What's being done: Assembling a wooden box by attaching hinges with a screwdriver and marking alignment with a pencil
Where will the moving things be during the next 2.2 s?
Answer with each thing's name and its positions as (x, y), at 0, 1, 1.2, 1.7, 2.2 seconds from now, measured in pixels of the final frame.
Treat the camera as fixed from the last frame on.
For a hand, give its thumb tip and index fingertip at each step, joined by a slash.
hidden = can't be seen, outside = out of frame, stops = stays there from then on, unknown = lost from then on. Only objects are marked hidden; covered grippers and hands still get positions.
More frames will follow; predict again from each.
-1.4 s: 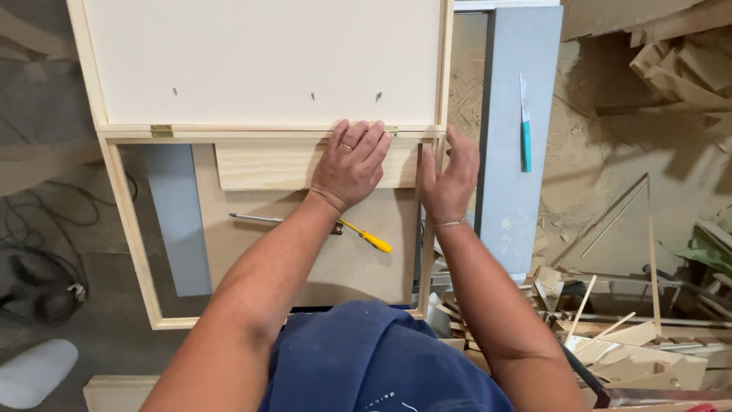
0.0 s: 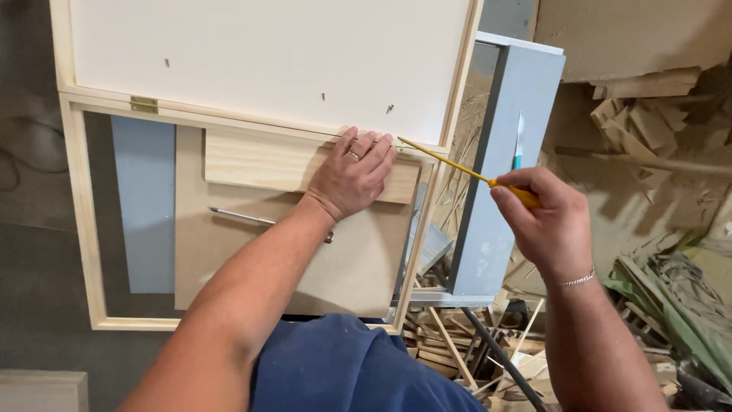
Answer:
yellow-handled screwdriver: (478, 176) (463, 134) (459, 129) (455, 122) (434, 120)
right hand: (495, 192)/(499, 179) (493, 121)/(494, 124) (489, 114)/(490, 118) (484, 103)/(486, 107) (442, 106)/(455, 109)

